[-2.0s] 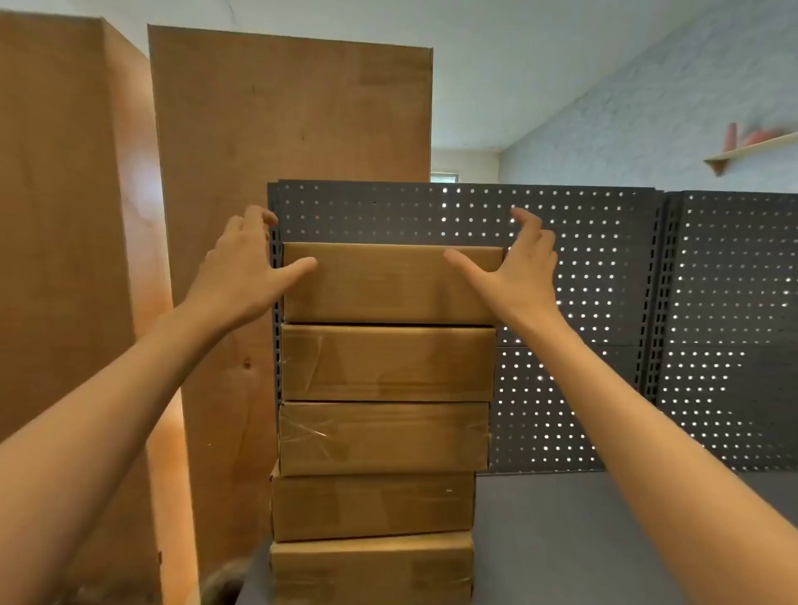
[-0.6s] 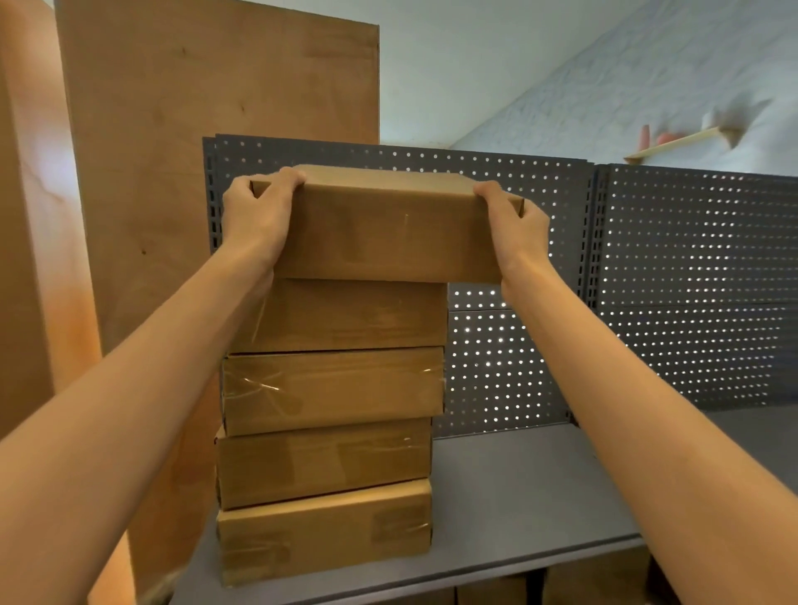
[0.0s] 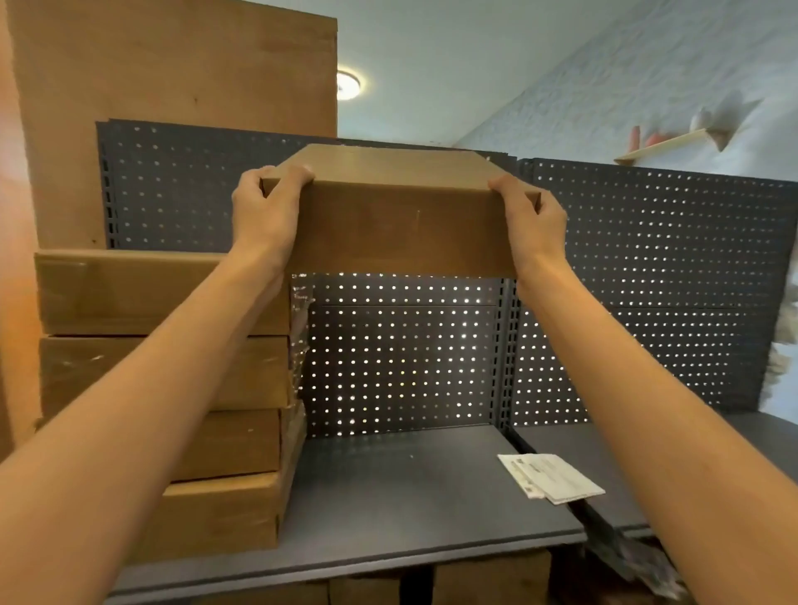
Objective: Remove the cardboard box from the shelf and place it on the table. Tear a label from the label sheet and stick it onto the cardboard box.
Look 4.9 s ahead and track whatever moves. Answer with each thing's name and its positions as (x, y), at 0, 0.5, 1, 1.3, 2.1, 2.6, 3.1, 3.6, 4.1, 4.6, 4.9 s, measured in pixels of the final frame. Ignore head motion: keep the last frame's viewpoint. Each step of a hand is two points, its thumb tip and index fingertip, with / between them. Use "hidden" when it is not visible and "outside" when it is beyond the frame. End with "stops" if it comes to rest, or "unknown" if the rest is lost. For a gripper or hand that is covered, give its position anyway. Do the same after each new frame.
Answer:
flat brown cardboard box: (401, 215) (472, 296) (440, 395) (430, 441) (428, 451) stops
left hand: (301, 160)/(277, 161) (397, 266)/(366, 260) (376, 380)/(349, 373) (373, 429)/(344, 420) (375, 443)/(350, 435) (426, 422)/(413, 414) (508, 405)/(495, 396) (540, 407)/(526, 406) (554, 443)/(539, 434) (548, 451)/(534, 438) (549, 444)/(539, 435)
right hand: (498, 174)/(507, 186) (552, 272)/(554, 278) (508, 375)/(518, 370) (498, 423)/(511, 414) (494, 440)/(503, 429) (550, 431)/(550, 421) (591, 435)/(585, 423) (579, 433)/(566, 424) (557, 464)/(549, 451) (561, 459)/(556, 446) (558, 447)/(555, 439)

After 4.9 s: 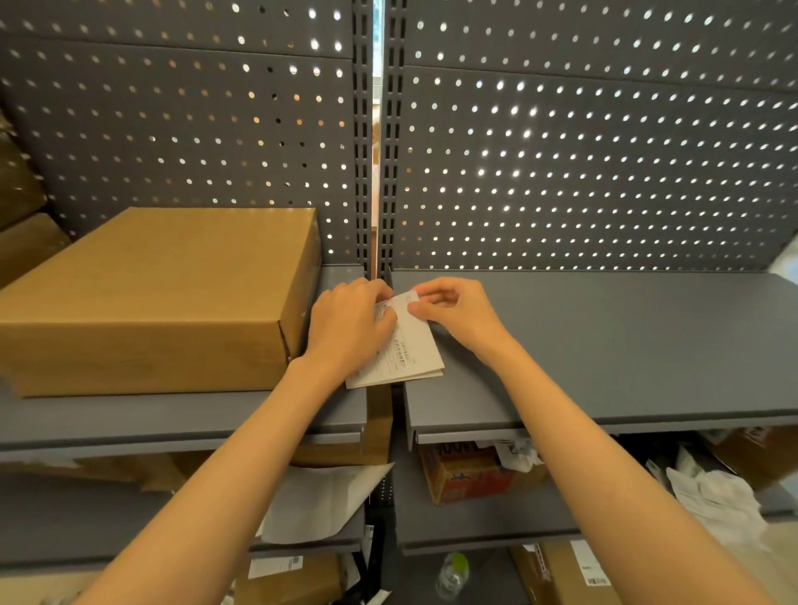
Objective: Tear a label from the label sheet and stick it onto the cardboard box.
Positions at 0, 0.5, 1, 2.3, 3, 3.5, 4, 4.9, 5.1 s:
white printed shipping label: (401, 342) (401, 333) (403, 292) (418, 298) (419, 303) (411, 305) (404, 306) stops
white label backing sheet: (403, 347) (404, 339) (409, 305) (424, 311) (429, 317) (430, 326) stops
left hand: (396, 300)/(394, 286) (400, 280)/(402, 277) (368, 249)/(369, 247) (419, 252)/(416, 238) (437, 258)/(430, 245) (428, 258)/(424, 244) (421, 259)/(423, 242) (420, 255)/(417, 245) (422, 258)/(420, 254)
right hand: (409, 305)/(411, 294) (416, 279)/(413, 282) (426, 290)/(422, 284) (443, 252)/(435, 247) (439, 247)/(415, 265) (431, 251)/(409, 261) (424, 253)/(406, 260) stops

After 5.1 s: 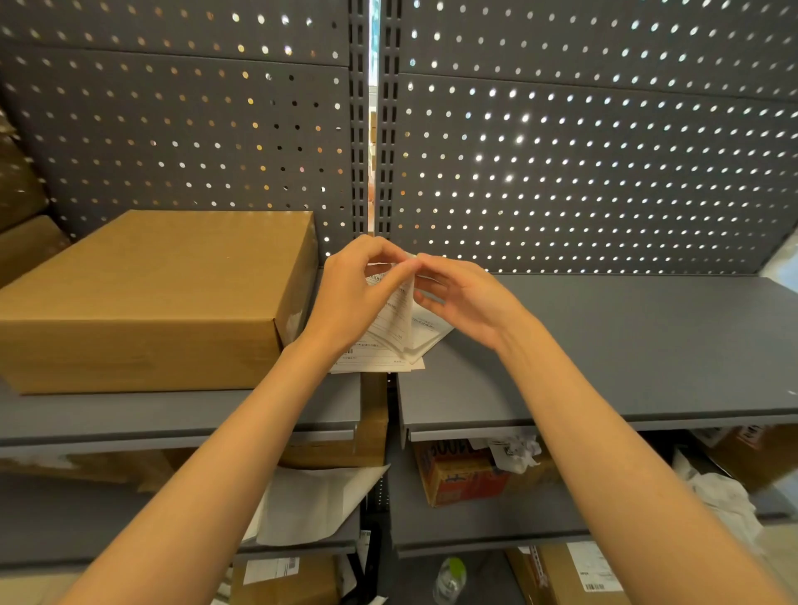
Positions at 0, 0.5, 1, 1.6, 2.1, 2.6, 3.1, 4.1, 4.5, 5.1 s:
white printed shipping label: (395, 309) (393, 312) (392, 308) (391, 307) (401, 297) (419, 284) (405, 242) (333, 206) (352, 251) (297, 248)
white label backing sheet: (420, 327) (419, 327) (421, 327) (421, 328) (413, 343) (387, 324) (391, 305) (389, 323) stops
left hand: (415, 259)/(413, 255) (406, 260)/(410, 262) (411, 256)/(414, 246) (411, 261)/(415, 256) (403, 249)/(405, 247) (386, 234)/(389, 235) (341, 195)/(345, 193) (275, 136)/(280, 131) (329, 170)/(336, 168) (272, 166)/(282, 160)
right hand: (414, 257)/(398, 265) (410, 261)/(395, 272) (411, 258)/(397, 268) (415, 259)/(404, 269) (432, 268)/(423, 278) (440, 284)/(426, 285) (441, 285)/(433, 292) (455, 274)/(456, 264) (405, 187)/(400, 186) (304, 199)/(306, 195)

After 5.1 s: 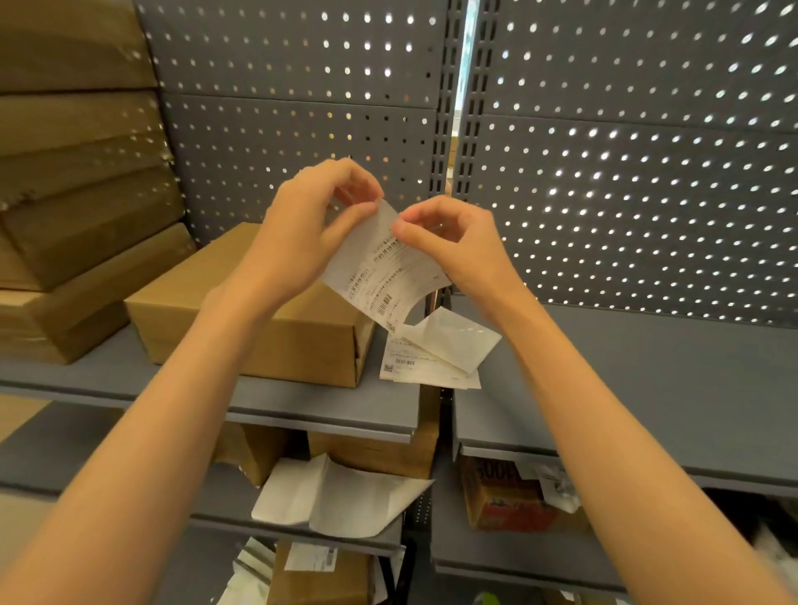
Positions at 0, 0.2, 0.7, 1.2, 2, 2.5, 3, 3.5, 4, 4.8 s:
white printed shipping label: (382, 268) (322, 247) (180, 174) (214, 194) (249, 234) (256, 253) (250, 257) (233, 259) (244, 252) (244, 252)
left hand: (371, 200)/(379, 195) (332, 189)/(338, 165) (223, 178)/(234, 182) (230, 179)/(235, 204) (253, 230)/(223, 240) (261, 251)/(226, 250) (263, 255)/(229, 253) (264, 241)/(291, 234) (250, 260)/(271, 241) (253, 275)/(277, 250)
right hand: (393, 228)/(395, 224) (350, 207)/(352, 205) (274, 156)/(272, 154) (308, 188)/(306, 188) (322, 240)/(330, 244) (322, 258)/(335, 261) (320, 257)/(330, 259) (270, 235)/(275, 247) (287, 246)/(305, 248) (256, 261)/(272, 260)

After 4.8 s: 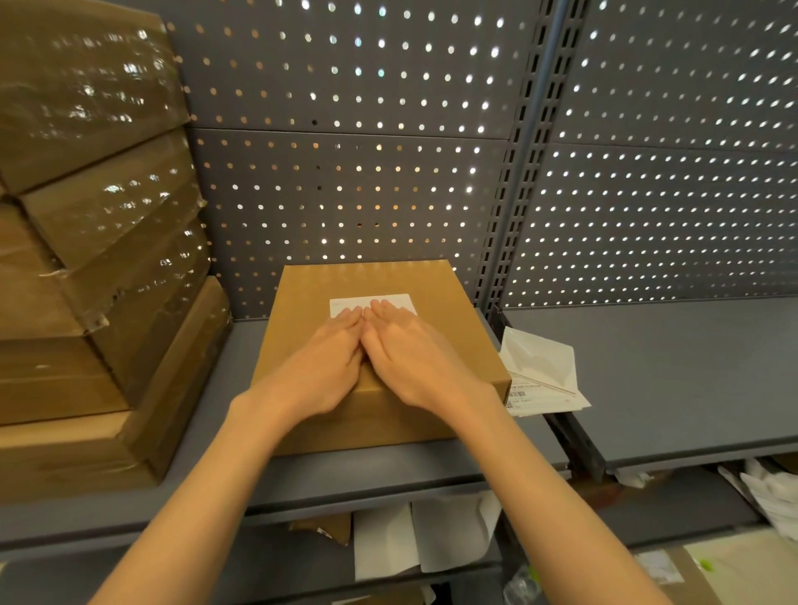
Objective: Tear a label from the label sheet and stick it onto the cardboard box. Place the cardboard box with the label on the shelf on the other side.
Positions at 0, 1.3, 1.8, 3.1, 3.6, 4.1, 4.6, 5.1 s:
flat brown cardboard box: (374, 362) (374, 362) (374, 362) (372, 328) (423, 282) (568, 281) outside outside
white printed shipping label: (373, 307) (373, 307) (373, 307) (379, 294) (437, 253) (596, 258) outside outside
left hand: (364, 337)/(371, 301) (358, 351)/(356, 313) (329, 351)/(326, 310) (274, 320)/(282, 311) (322, 277)/(324, 246) (470, 270)/(474, 235) (791, 341)/(758, 294) outside
right hand: (376, 323)/(371, 314) (390, 352)/(383, 319) (425, 347)/(419, 318) (467, 330)/(470, 298) (535, 312)/(536, 276) (703, 342)/(689, 300) outside outside

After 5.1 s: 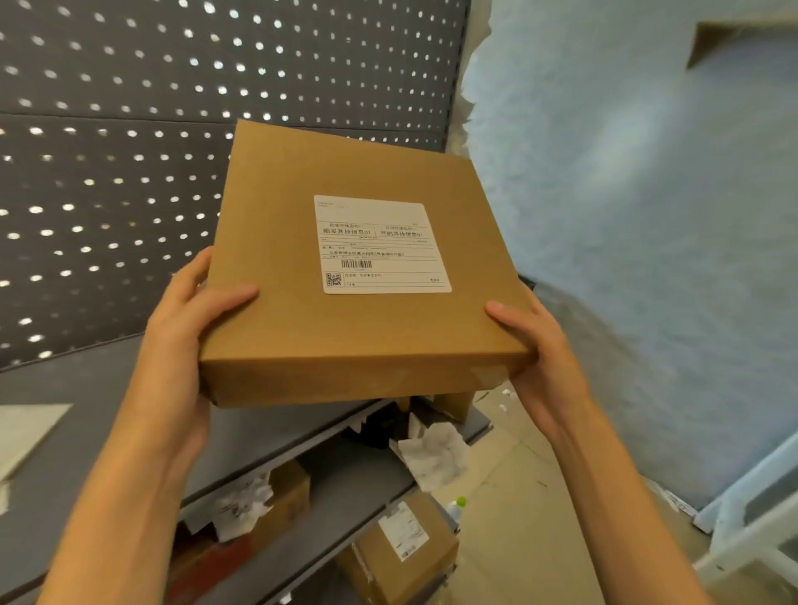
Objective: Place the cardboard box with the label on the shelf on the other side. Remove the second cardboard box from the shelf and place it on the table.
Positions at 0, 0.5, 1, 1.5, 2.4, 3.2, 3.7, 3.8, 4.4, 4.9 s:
flat brown cardboard box: (367, 267) (418, 233) (424, 238) (392, 274) (382, 305) (367, 296) (367, 296) (367, 296) (367, 296) hidden
white printed shipping label: (380, 244) (462, 203) (503, 205) (455, 231) (436, 251) (444, 253) (444, 253) (444, 253) hidden hidden
left hand: (252, 277)/(240, 236) (377, 232)/(362, 204) (446, 242)/(423, 222) (408, 261)/(388, 247) (392, 277)/(379, 272) (393, 271)/(362, 260) (389, 284)/(355, 274) (384, 312)/(347, 302) unknown
right hand: (487, 306)/(481, 267) (532, 247)/(518, 225) (547, 232)/(525, 218) (496, 246)/(475, 235) (474, 262)/(460, 254) (480, 252)/(476, 230) (478, 241)/(469, 219) (472, 253)/(462, 230) (197, 464)/(154, 387) unknown

